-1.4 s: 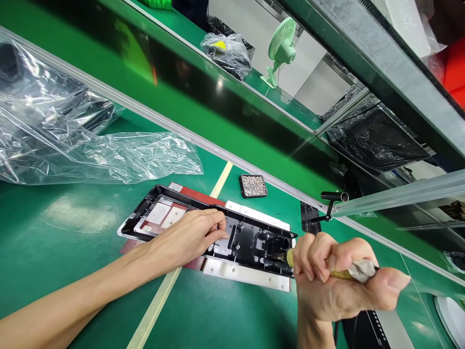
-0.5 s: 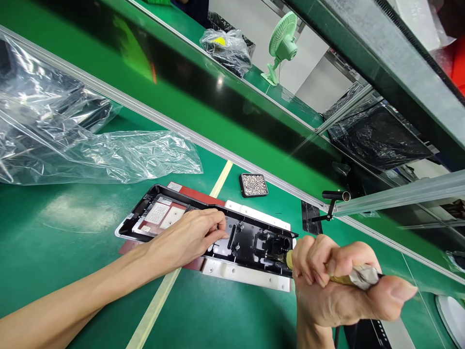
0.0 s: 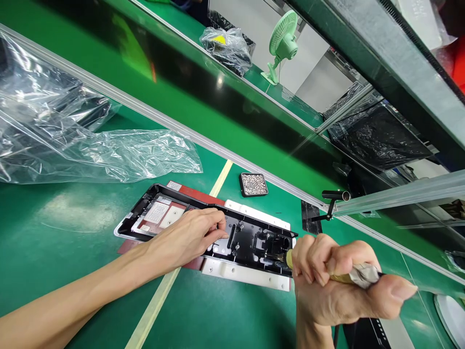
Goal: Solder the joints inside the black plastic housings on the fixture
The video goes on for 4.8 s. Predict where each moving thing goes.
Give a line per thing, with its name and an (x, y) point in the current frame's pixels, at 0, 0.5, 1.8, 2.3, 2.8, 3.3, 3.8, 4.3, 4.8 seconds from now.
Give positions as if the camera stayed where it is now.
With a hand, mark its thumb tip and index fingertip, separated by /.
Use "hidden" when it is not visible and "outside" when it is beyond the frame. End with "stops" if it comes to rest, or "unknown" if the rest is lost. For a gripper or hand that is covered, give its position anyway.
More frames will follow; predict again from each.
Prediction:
right hand: (446, 302)/(336, 277) (444, 300)/(336, 277) (452, 307)/(336, 277) (430, 290)/(335, 276) (418, 285)/(333, 275) (409, 278)/(334, 273) (411, 273)/(334, 271) (412, 271)/(336, 272) (414, 271)/(337, 276)

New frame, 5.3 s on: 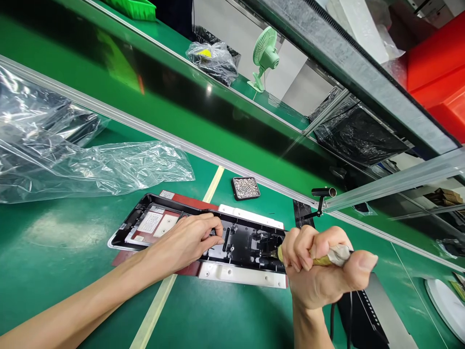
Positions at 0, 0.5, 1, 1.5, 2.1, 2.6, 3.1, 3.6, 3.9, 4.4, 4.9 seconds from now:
yellow-handled soldering iron: (308, 257) (307, 257) (307, 256) (308, 260) (317, 253) (331, 231) (313, 230) (307, 225) (302, 225) (311, 227) (315, 228)
right hand: (376, 251)/(318, 262) (375, 250)/(316, 260) (378, 250)/(317, 260) (369, 252)/(320, 270) (383, 246)/(334, 267) (411, 216)/(358, 233) (382, 209)/(333, 232) (362, 203)/(323, 225) (356, 202)/(316, 225) (350, 203)/(313, 222) (342, 205)/(309, 221)

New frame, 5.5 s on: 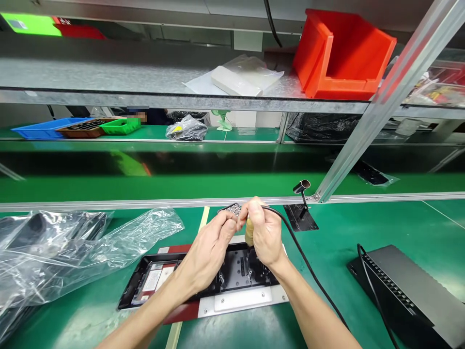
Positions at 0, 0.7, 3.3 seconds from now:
left hand: (233, 219)/(240, 228) (243, 200)/(268, 212) unknown
right hand: (251, 203)/(244, 225) (251, 205)/(233, 195) (240, 208)/(231, 218)

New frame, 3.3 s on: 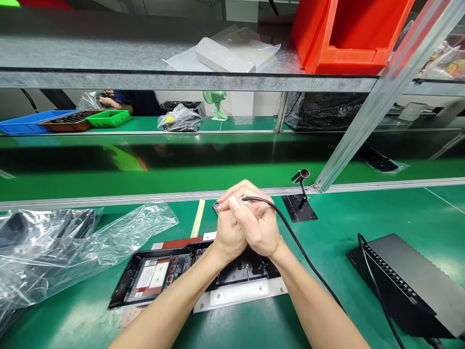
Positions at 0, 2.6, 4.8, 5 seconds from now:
right hand: (230, 201)/(222, 212) (237, 205)/(217, 200) (246, 194)/(225, 182) (242, 190)/(225, 175)

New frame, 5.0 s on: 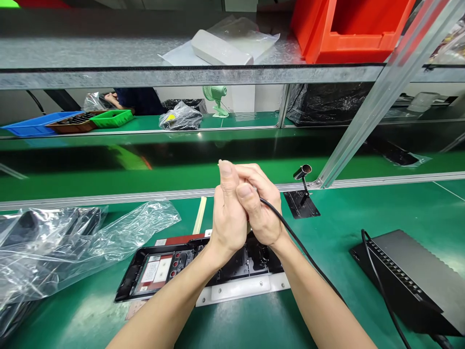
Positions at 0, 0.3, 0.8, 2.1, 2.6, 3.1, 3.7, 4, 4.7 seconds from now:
left hand: (229, 163)/(252, 200) (230, 162)/(242, 196) (248, 167)/(251, 190) (249, 172)/(252, 191) (250, 167)/(249, 194) (247, 169)/(248, 197) (252, 169)/(250, 200) (252, 166)/(251, 194) (249, 169)/(251, 194)
right hand: (239, 186)/(222, 172) (235, 178)/(212, 186) (237, 177)/(214, 190) (243, 174)/(217, 185) (243, 174)/(216, 185) stops

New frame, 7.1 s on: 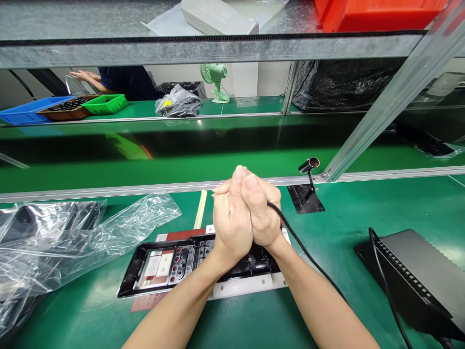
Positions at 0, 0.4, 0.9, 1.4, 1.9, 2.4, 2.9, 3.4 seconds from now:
right hand: (247, 180)/(215, 185) (247, 181)/(215, 186) (246, 180)/(214, 187) (249, 181)/(215, 190) (248, 181)/(214, 190) (247, 181)/(214, 190) (246, 181)/(214, 192) (246, 183)/(214, 196)

